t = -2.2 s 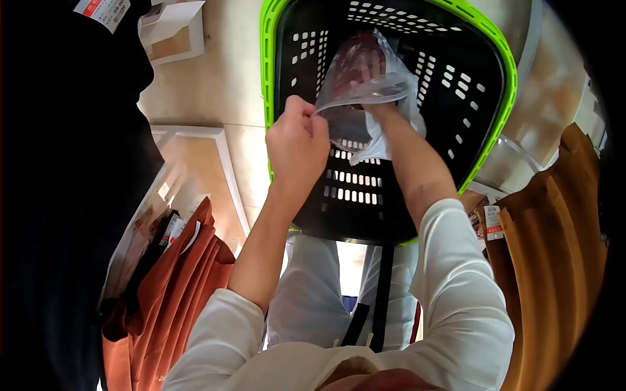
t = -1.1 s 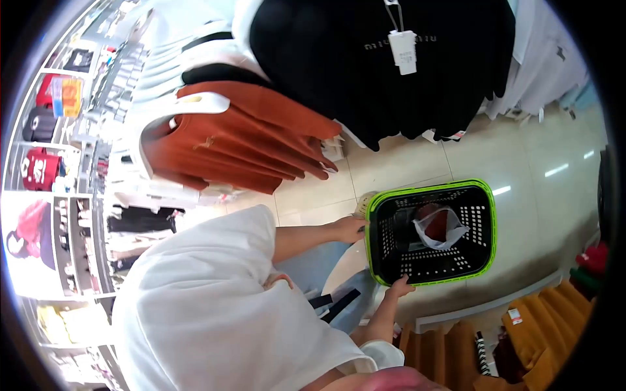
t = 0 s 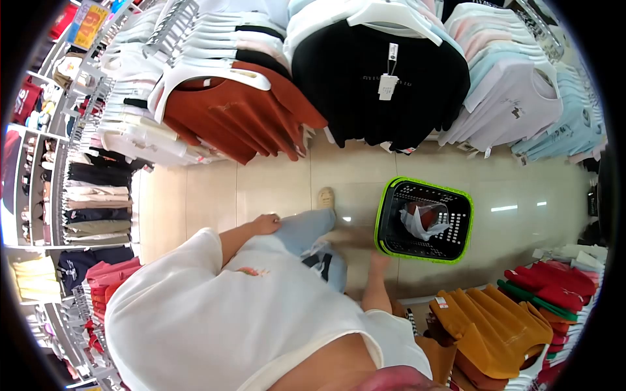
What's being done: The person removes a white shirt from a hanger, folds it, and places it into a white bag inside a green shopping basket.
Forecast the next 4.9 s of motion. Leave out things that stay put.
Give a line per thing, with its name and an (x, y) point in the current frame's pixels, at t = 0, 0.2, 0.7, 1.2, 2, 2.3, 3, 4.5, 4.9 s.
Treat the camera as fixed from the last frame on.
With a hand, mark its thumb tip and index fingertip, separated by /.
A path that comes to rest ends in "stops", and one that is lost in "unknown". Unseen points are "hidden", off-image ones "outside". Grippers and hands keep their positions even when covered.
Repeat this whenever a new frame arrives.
black T-shirt with tag on a white hanger: (381, 86) (381, 86) (381, 86) (383, 85) (375, 78) (378, 74) (394, 102) (352, 128) (356, 118)
white T-shirt with cartoon mouse print: hidden hidden hidden hidden hidden hidden (352, 31) (365, 63) (368, 65)
left hand: (282, 227)/(279, 223) (291, 213)/(289, 211) (314, 150)/(310, 145) (335, 118)/(323, 116) (319, 35)/(312, 19) (325, 37)/(324, 25) (323, 83)/(340, 57) (279, 144)/(281, 130) (288, 124)/(289, 113)
right hand: (373, 249)/(386, 246) (350, 246)/(362, 241) (369, 84)/(403, 68) (352, 100)/(367, 84) (434, 66)/(449, 66) (424, 51)/(438, 52) (462, 115)/(462, 98) (415, 25)/(414, 6) (415, 27)/(414, 11)

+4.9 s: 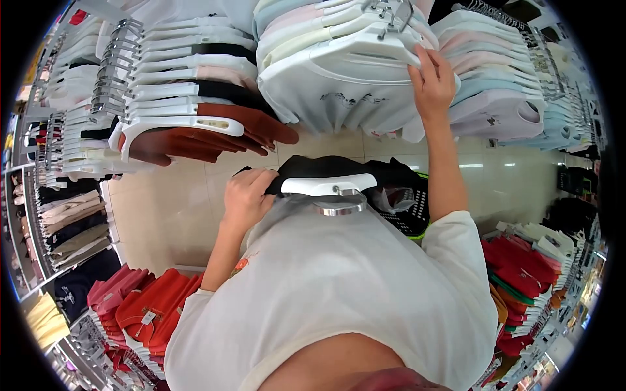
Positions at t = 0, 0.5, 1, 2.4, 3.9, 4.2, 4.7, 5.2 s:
black T-shirt with tag on a white hanger: (337, 171) (326, 180) (323, 182) (238, 204) (191, 132) (195, 131) (202, 138) (195, 137)
white T-shirt with cartoon mouse print: (350, 96) (349, 138) (355, 127) (335, 100) stops
white plastic hanger: (372, 44) (415, 157) (395, 55) (382, 47) stops
white plastic hanger: (142, 124) (142, 124) (142, 124) (142, 124) outside (236, 2) (170, 120) (148, 121)
left hand: (272, 186)/(273, 178) (263, 191)/(268, 180) (263, 191)/(269, 181) (184, 219)/(176, 215) (137, 130)/(134, 122) (139, 124)/(134, 117) (138, 149)/(120, 146) (116, 178)/(113, 173)
right hand: (412, 65)/(418, 50) (435, 134)/(443, 130) (426, 79)/(430, 70) (390, 126)/(398, 114) (284, 95)/(289, 89) (271, 103)/(280, 95) (250, 135)/(250, 120) (222, 139)/(222, 124)

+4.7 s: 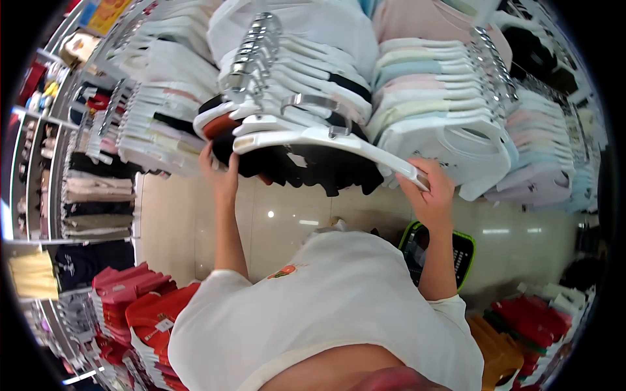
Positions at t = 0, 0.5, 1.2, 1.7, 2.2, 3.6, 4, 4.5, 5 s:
white T-shirt with cartoon mouse print: (440, 156) (440, 156) (440, 156) (440, 156) (440, 156) (454, 175) (447, 174) (439, 166) (439, 167)
white plastic hanger: (333, 139) (299, 130) (262, 122) (265, 116) (264, 128) (272, 128) stops
left hand: (235, 154)/(212, 143) (205, 175)/(201, 169) (225, 142)/(211, 123) (242, 171)/(222, 155) (337, 346)/(348, 358) (400, 171)/(393, 166) (418, 200)/(413, 186) (426, 185)/(421, 156) (398, 133)/(382, 120)
right hand: (402, 177)/(410, 165) (377, 173)/(381, 160) (329, 145)/(328, 130) (334, 149)/(334, 134) (341, 162)/(338, 143) (504, 167)/(506, 159) (506, 176)/(509, 167) (495, 166)/(501, 159) (484, 185)/(486, 180)

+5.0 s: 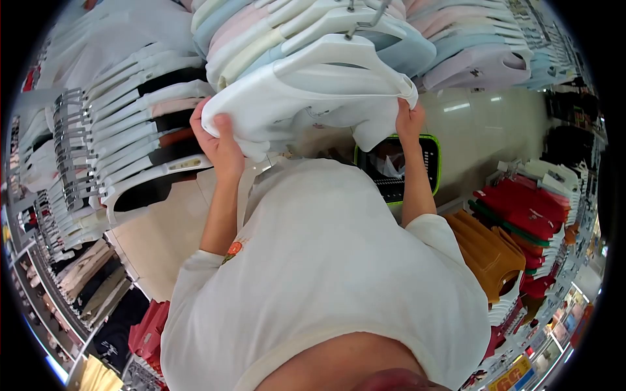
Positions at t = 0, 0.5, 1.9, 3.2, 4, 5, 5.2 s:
white T-shirt with cartoon mouse print: (308, 112) (312, 102) (323, 314) (341, 189) (365, 145) (285, 193) (282, 189)
white plastic hanger: (342, 49) (339, 44) (355, 29) (355, 29) (355, 29) (363, 35) (446, 122)
left hand: (222, 114)/(208, 101) (226, 107)/(209, 99) (190, 276)/(198, 276) (272, 176)/(291, 154) (317, 137)/(319, 140) (255, 161)/(256, 154) (237, 159)/(241, 150)
right hand: (399, 96)/(400, 88) (395, 97)/(380, 99) (448, 292)/(441, 278) (467, 162)/(459, 153) (435, 118)/(431, 113) (420, 64)/(419, 44) (444, 132)/(441, 115)

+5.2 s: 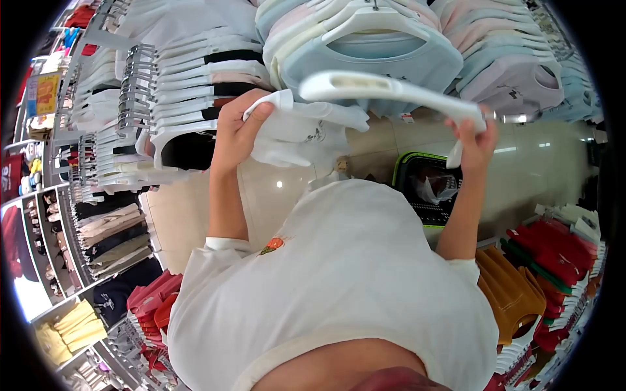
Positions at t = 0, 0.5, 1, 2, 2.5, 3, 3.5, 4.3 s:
white T-shirt with cartoon mouse print: (303, 130) (304, 122) (305, 131) (337, 141) (363, 168) (354, 175) (332, 163) (331, 143)
white plastic hanger: (468, 113) (447, 140) (434, 150) (430, 151) (413, 150) (391, 174) (342, 140) (324, 104)
left hand: (273, 104)/(278, 102) (288, 95)/(291, 87) (290, 79)/(294, 71) (346, 113)/(348, 103) (378, 149)/(373, 144) (362, 174)/(353, 152) (327, 157)/(323, 125) (286, 113)/(282, 98)
right hand: (462, 117)/(462, 104) (443, 145)/(442, 134) (426, 154)/(426, 142) (418, 155)/(419, 141) (397, 157)/(399, 151) (439, 135)/(418, 127) (385, 144)/(386, 138) (411, 136)/(408, 130)

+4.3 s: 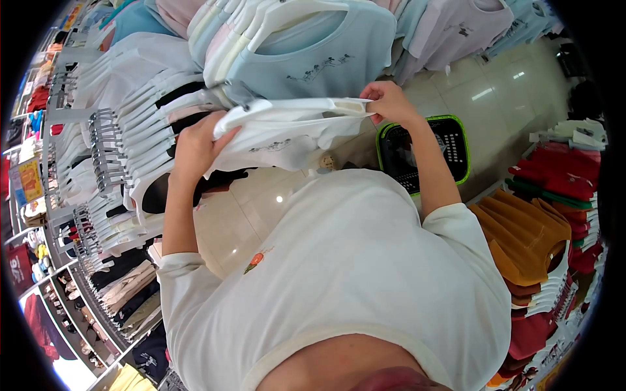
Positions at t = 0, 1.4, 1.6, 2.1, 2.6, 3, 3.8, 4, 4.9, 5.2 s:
white T-shirt with cartoon mouse print: (289, 142) (320, 96) (307, 93) (300, 87) (302, 85) (309, 86) (314, 103) (317, 107) (334, 132) (331, 137)
white plastic hanger: (269, 108) (302, 29) (299, 28) (291, 26) (295, 25) (300, 21) (293, 30) hidden hidden hidden
left hand: (235, 129)/(227, 116) (254, 103)/(241, 98) (262, 112)/(253, 100) (272, 117)/(230, 110) (221, 86)/(217, 85) (240, 80)/(232, 76) (276, 146)/(286, 135) (278, 152)/(291, 142) (302, 178)/(312, 171) (315, 197)/(315, 179)
right hand: (368, 108)/(364, 103) (365, 47)/(370, 34) (372, 58)/(367, 45) (370, 91)/(372, 75) (376, 42)/(381, 31) (377, 59)/(379, 48) (380, 121)/(370, 118) (385, 127)/(372, 129) (383, 154)/(375, 146) (384, 159)/(376, 149)

